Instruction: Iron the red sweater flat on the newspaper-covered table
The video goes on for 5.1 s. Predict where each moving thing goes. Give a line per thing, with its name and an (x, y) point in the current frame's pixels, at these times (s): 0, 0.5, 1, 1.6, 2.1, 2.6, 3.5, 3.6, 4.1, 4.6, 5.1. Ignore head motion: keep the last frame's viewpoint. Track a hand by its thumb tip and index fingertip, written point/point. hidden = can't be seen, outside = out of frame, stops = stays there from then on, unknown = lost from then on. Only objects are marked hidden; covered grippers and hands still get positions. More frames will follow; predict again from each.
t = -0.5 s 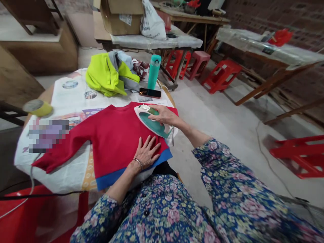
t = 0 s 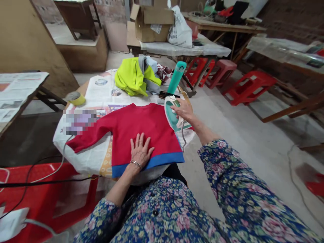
teal and white iron: (175, 113) (147, 134) (166, 147) (184, 146) (185, 141) (179, 124) (173, 113) (172, 114) (162, 112) (174, 120) (167, 113)
left hand: (151, 148)/(150, 138) (162, 166)/(170, 158) (167, 179)/(173, 178) (167, 159)/(168, 144) (166, 158)/(171, 146) (166, 151)/(170, 143) (164, 159)/(171, 147) (163, 158)/(170, 146) (163, 160)/(170, 148) (164, 161)/(171, 148) (167, 165)/(174, 151)
right hand: (170, 107)/(170, 104) (140, 130)/(136, 119) (165, 148)/(158, 134) (183, 138)/(182, 128) (182, 134)/(182, 127) (175, 118)/(178, 116) (166, 104)/(167, 104) (166, 106)/(166, 103) (158, 106)/(156, 103) (169, 111)/(169, 110) (162, 108)/(159, 102)

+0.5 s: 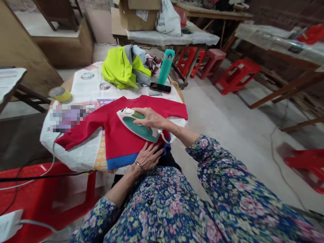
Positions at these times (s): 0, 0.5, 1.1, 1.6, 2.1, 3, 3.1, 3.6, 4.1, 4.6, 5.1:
teal and white iron: (139, 126) (159, 136) (177, 134) (176, 130) (171, 114) (164, 103) (163, 105) (153, 104) (166, 110) (158, 104) (127, 115)
left hand: (157, 156)/(164, 148) (162, 167)/(168, 166) (161, 149)/(162, 135) (160, 148)/(164, 137) (160, 142)/(163, 134) (158, 150)/(164, 138) (158, 149)/(164, 137) (158, 151)/(164, 138) (159, 152)/(165, 139) (162, 155)/(168, 141) (164, 157)/(169, 142)
right hand: (132, 122)/(126, 112) (157, 138)/(151, 124) (175, 127)/(174, 118) (174, 123)/(173, 117) (166, 108)/(168, 106) (157, 95)/(158, 94) (157, 96)/(157, 94) (148, 98)/(147, 95) (160, 102)/(160, 100) (153, 100)/(150, 93) (120, 113)/(114, 107)

